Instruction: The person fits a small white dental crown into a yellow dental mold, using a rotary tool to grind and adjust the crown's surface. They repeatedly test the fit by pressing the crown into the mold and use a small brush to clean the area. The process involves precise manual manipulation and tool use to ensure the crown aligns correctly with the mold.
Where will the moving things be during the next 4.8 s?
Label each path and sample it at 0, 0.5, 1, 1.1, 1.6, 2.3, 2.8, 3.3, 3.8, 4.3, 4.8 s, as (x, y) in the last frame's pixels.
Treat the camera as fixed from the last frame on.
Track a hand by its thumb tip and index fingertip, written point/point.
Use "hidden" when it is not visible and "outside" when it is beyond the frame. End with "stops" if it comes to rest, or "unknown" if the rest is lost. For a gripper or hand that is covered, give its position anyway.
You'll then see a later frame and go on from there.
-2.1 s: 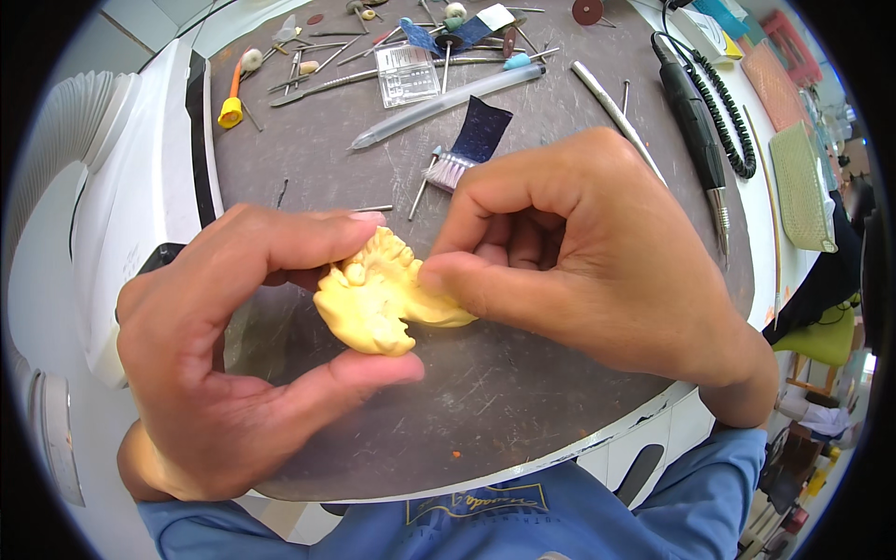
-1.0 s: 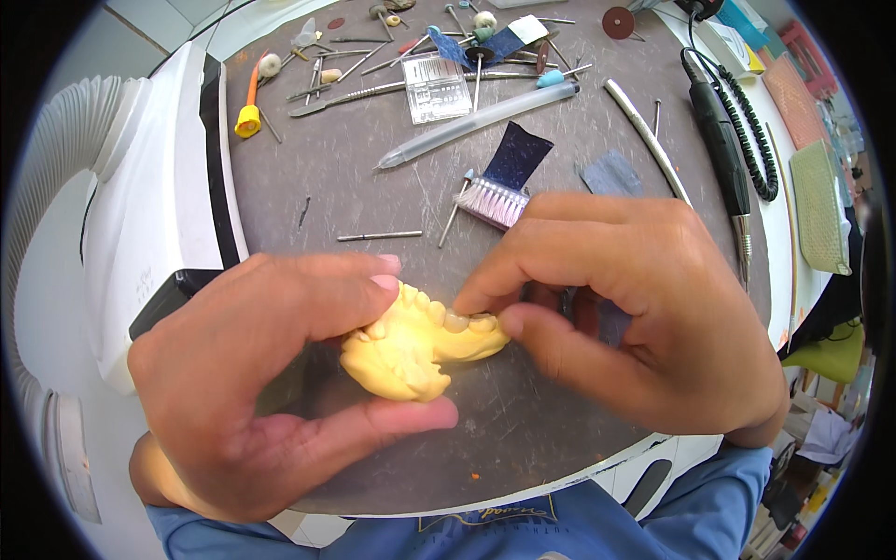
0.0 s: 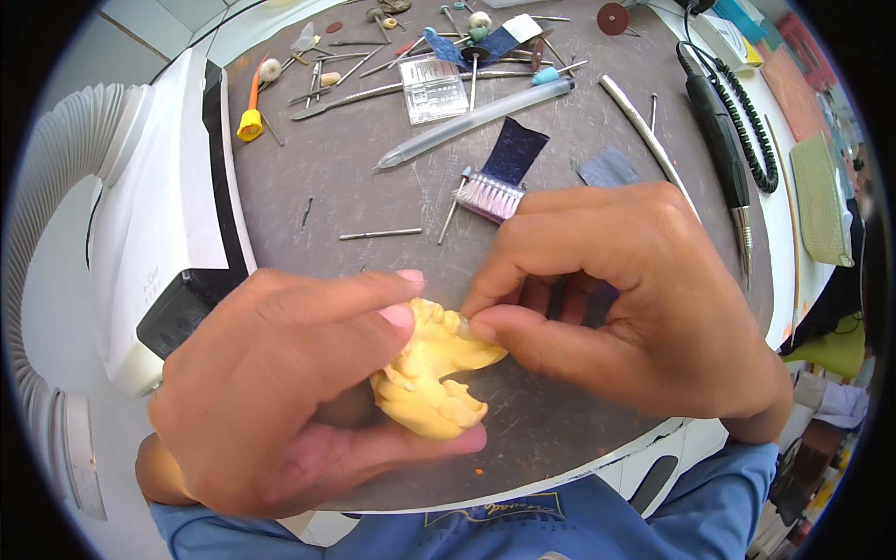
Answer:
yellow dental mold: (428, 364) (415, 343) (410, 335) (409, 336) (420, 351) (473, 372) (477, 335) (498, 366) (504, 362) (501, 357) (498, 352)
metal scalpel: (652, 141) (652, 141) (652, 141) (652, 141) (652, 141) (652, 141) (680, 158) (610, 523) (581, 490) stops
left hand: (449, 445)/(413, 314) (436, 440)/(379, 296) (434, 439)/(373, 297) (433, 442)/(373, 297) (439, 443)/(394, 305) (454, 421)/(454, 334) (427, 367)/(493, 272) (494, 442)/(545, 353) (505, 448)/(542, 348) (500, 443)/(541, 351) (500, 441)/(541, 351)
right hand: (514, 311)/(509, 304) (514, 304)/(471, 308) (521, 299)/(470, 294) (517, 291)/(467, 281) (470, 318)/(486, 311) (701, 202)/(710, 163) (723, 225)/(722, 198) (555, 499)/(591, 489) (542, 460)/(567, 460) (534, 456)/(560, 457) (531, 464)/(553, 459)

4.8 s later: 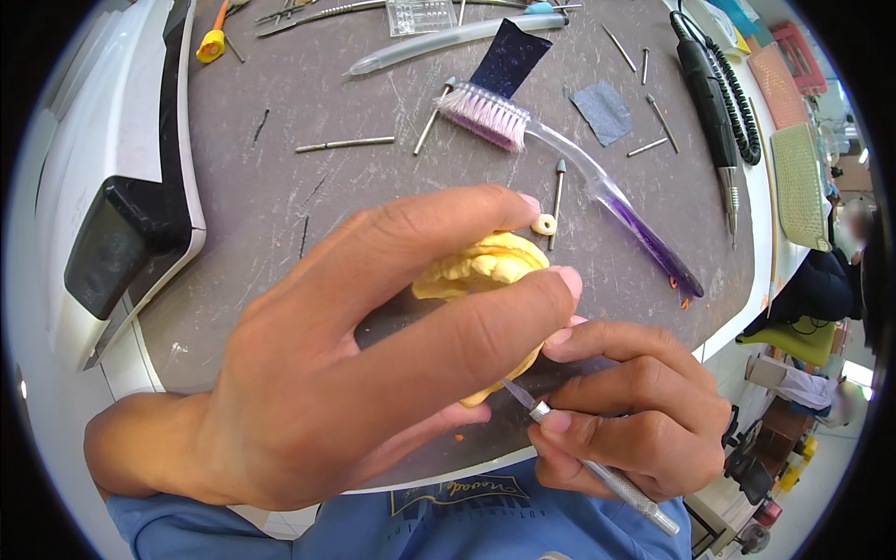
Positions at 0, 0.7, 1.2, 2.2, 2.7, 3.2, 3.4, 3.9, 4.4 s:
yellow dental mold: (484, 291) (485, 304) (491, 289) (493, 293) (484, 298) (478, 303) (495, 314) (478, 309) (472, 305)
metal scalpel: (588, 459) (579, 457) (598, 451) (608, 454) (601, 454) (584, 457) (592, 461) (733, 286) (758, 424)
clear purple toothbrush: (588, 172) (588, 172) (588, 172) (588, 172) (588, 172) (588, 172) (588, 172) (603, 174) (662, 381)
left hand: (485, 404)/(542, 284) (480, 407)/(539, 274) (491, 404)/(549, 285) (494, 417)/(565, 287) (487, 416)/(540, 282) (476, 417)/(525, 278) (474, 420)/(530, 269) (446, 378)/(496, 241) (447, 371)/(491, 248)
right hand: (521, 430)/(552, 421) (516, 417)/(549, 418) (526, 426)/(559, 410) (545, 425)/(574, 415) (537, 429)/(571, 418) (519, 421)/(550, 419) (527, 428)/(562, 421) (659, 230)/(665, 178) (683, 360)/(697, 339)

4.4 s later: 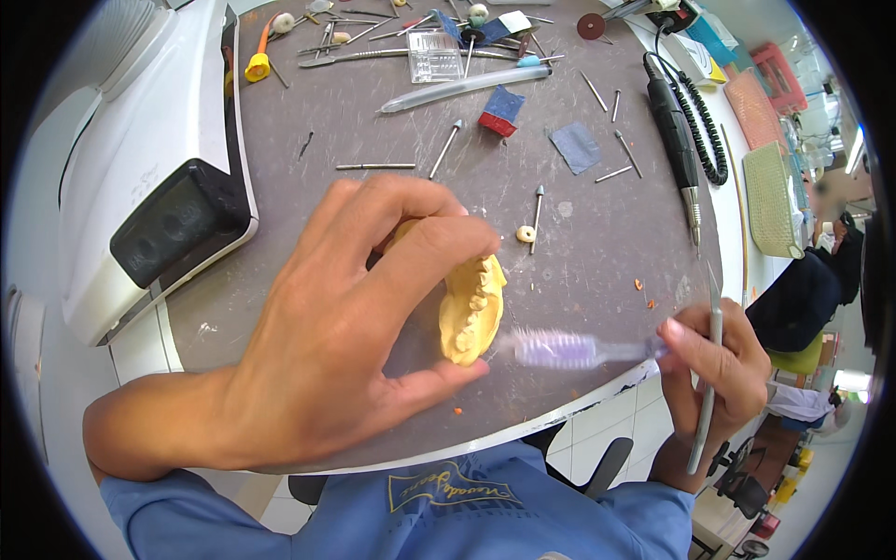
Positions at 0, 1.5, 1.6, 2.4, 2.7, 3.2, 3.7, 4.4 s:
yellow dental mold: (470, 294) (440, 290) (440, 290) (469, 285) (475, 278) (481, 280) (481, 285) (484, 296)
metal scalpel: (711, 371) (686, 245) (686, 247) (593, 408) stops
clear purple toothbrush: (626, 350) (614, 157) (609, 155) stops
left hand: (447, 356)/(487, 245) (453, 377)/(506, 253) (452, 375)/(503, 251) (454, 345)/(517, 252) (448, 343)/(516, 260) (477, 364)/(533, 266) (476, 378)/(528, 271) (470, 378)/(527, 269)
right hand: (652, 350)/(657, 322) (647, 207)/(657, 174) (643, 207)/(656, 174) (533, 406)/(562, 373) (534, 398)/(569, 380) (532, 396)/(561, 379) (526, 394)/(563, 381) (527, 399)/(570, 384)

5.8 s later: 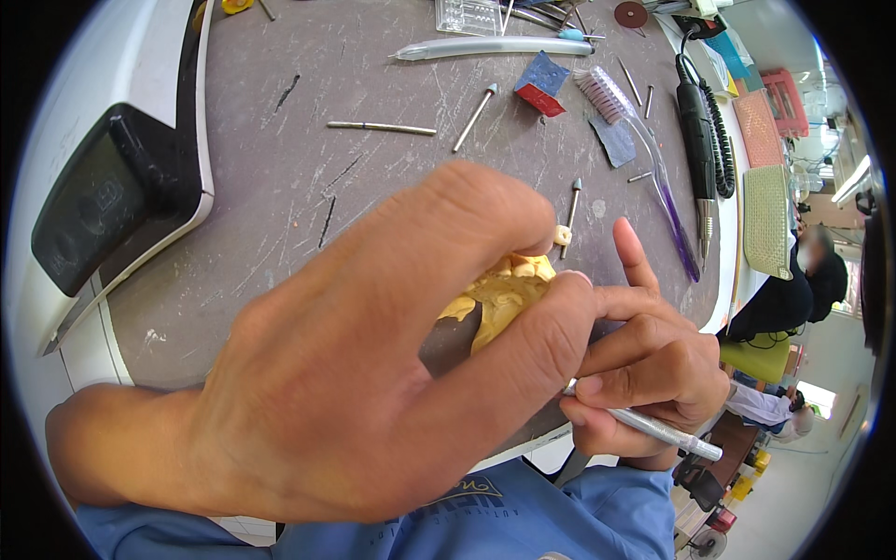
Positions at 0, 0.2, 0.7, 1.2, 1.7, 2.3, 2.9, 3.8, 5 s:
yellow dental mold: (504, 297) (501, 298) (494, 295) (495, 322) (476, 309) (429, 253) (469, 277) (488, 315) (474, 228)
metal scalpel: (633, 417) (639, 413) (642, 408) (649, 420) (650, 418) (620, 143) (607, 108) stops
left hand: (479, 392)/(563, 290) (478, 391)/(565, 290) (457, 376)/(548, 290) (470, 412)/(565, 295) (478, 406)/(554, 258) (404, 326)/(477, 193) (456, 348)/(536, 171) (471, 342)/(555, 175) (444, 321)/(527, 119)
right hand: (542, 421)/(589, 397) (544, 417)/(588, 387) (555, 414)/(593, 387) (541, 424)/(595, 394) (571, 418)/(619, 388) (628, 205)/(663, 216) (562, 255)/(556, 228) (517, 300)/(525, 262) (527, 277)/(502, 262)

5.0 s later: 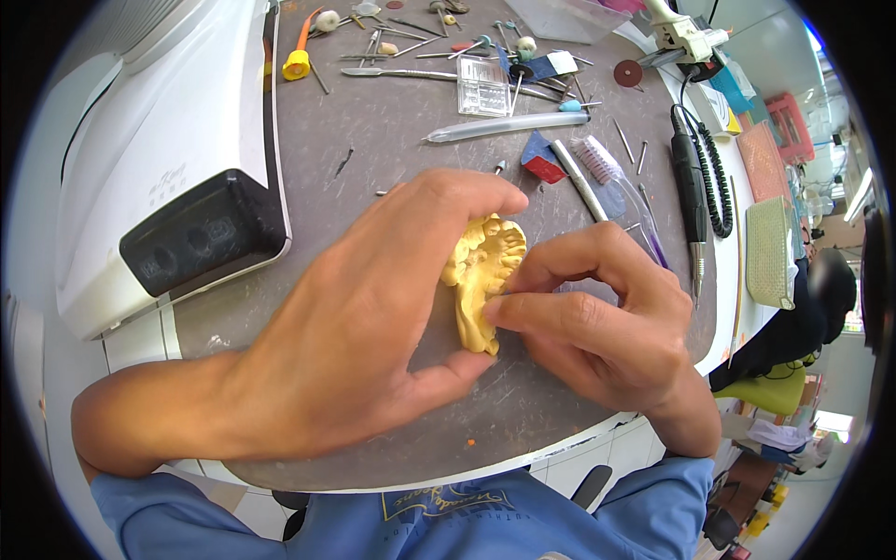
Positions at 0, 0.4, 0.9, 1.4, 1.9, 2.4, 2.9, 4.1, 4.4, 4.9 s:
yellow dental mold: (484, 277) (488, 284) (494, 316) (493, 345) (504, 358) (462, 251) (437, 229) (579, 223) stops
left hand: (461, 348)/(521, 200) (473, 345)/(539, 198) (481, 353)/(546, 219) (479, 350)/(551, 226) (484, 341)/(551, 225) (461, 352)/(466, 175) (441, 342)/(440, 118) (551, 239)/(542, 231) (551, 256)/(538, 252) (552, 262)/(549, 251)
right hand: (528, 315)/(504, 303) (521, 317)/(504, 301) (535, 320)/(544, 300) (528, 320)/(534, 311) (528, 323)/(536, 321) (541, 262)/(559, 235) (504, 270)/(453, 157) (602, 276)/(573, 140) stops

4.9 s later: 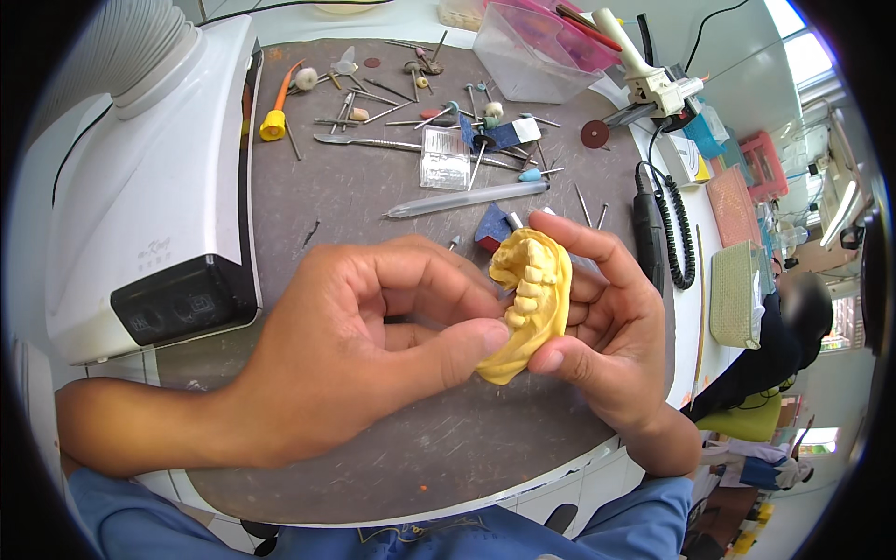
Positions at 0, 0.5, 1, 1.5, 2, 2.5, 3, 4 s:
yellow dental mold: (529, 304) (527, 310) (526, 315) (524, 321) (522, 317) (531, 312) (549, 285) (508, 378)
small white dental crown: hidden hidden (501, 335) hidden hidden hidden (517, 320) (494, 343)
left hand: (491, 342)/(491, 329) (491, 342)/(488, 335) (488, 328)/(481, 322) (497, 341)/(480, 345) (493, 343)/(477, 343) (491, 347)/(481, 342) (486, 334)/(486, 293) (477, 324)/(485, 278)

